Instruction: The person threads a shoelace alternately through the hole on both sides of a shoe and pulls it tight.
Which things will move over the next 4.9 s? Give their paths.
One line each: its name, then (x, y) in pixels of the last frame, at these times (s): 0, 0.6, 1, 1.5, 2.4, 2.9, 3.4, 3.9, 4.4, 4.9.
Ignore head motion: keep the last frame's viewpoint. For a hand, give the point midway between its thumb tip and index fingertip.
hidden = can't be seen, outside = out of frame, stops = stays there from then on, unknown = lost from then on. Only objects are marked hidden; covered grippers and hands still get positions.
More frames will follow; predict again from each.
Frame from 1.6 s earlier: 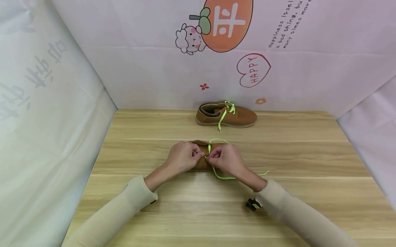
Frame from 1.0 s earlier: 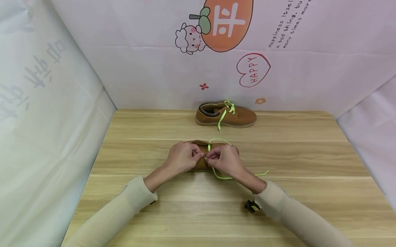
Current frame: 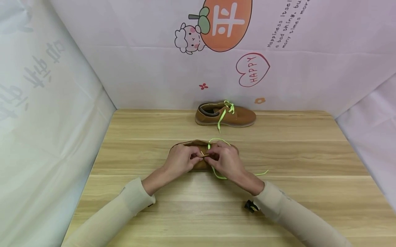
neon green shoelace: (214, 170) (213, 170) (213, 168) (212, 166) (211, 161) (211, 154) (211, 154) (211, 155) (210, 161) (211, 161)
right hand: (209, 157) (211, 158) (209, 157) (209, 157) (216, 141) (221, 126) (218, 129) (221, 135) (211, 197) (208, 207)

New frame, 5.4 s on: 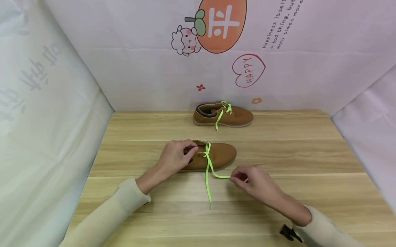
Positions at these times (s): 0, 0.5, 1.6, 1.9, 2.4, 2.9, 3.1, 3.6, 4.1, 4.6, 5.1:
left hand: (201, 149) (201, 140) (204, 143) (204, 143) (203, 145) (203, 145) (203, 145) (200, 146) (200, 146) (202, 147) (204, 144)
right hand: (234, 180) (270, 176) (264, 175) (260, 166) (250, 153) (239, 141) (232, 138) (222, 138) (216, 140) (211, 143) (208, 143)

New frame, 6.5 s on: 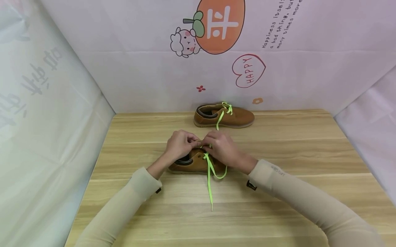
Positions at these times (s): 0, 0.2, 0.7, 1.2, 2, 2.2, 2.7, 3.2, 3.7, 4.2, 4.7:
neon green shoelace: (210, 166) (211, 166) (210, 166) (210, 160) stops
left hand: (204, 144) (204, 144) (205, 144) (205, 145) (205, 145) (205, 145) (205, 145) (206, 145) (201, 142) (201, 157) (200, 161)
right hand: (205, 146) (206, 146) (207, 144) (210, 133) (208, 118) (207, 117) (210, 118) (210, 122) (215, 126) (216, 133) (210, 142)

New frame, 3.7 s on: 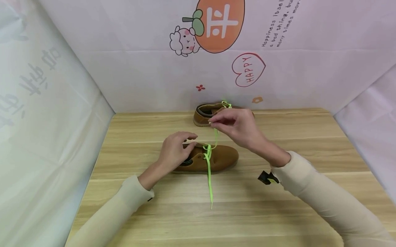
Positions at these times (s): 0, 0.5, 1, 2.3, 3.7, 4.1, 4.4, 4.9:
neon green shoelace: (209, 156) (209, 156) (208, 157) (210, 168) (211, 173) stops
left hand: (201, 141) (201, 156) (200, 161) (199, 163) (201, 162) stops
right hand: (215, 125) (216, 133) (210, 141) (208, 153) (207, 159) (207, 158) (205, 158) (204, 159)

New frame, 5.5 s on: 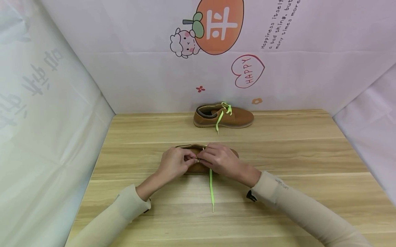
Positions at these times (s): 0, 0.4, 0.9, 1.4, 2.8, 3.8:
neon green shoelace: (211, 175) (211, 175) (211, 175) (208, 152) (207, 159) (208, 159)
right hand: (202, 159) (202, 160) (204, 160) (205, 167) (193, 214) (198, 210)

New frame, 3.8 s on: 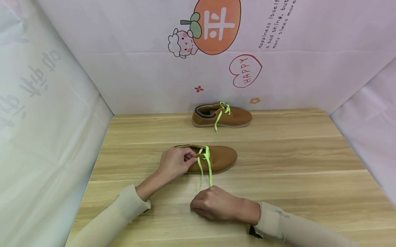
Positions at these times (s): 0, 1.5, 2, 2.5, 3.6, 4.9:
left hand: (200, 160) (200, 148) stops
right hand: (197, 209) (216, 203) (212, 199) (210, 185) (207, 149) (201, 146)

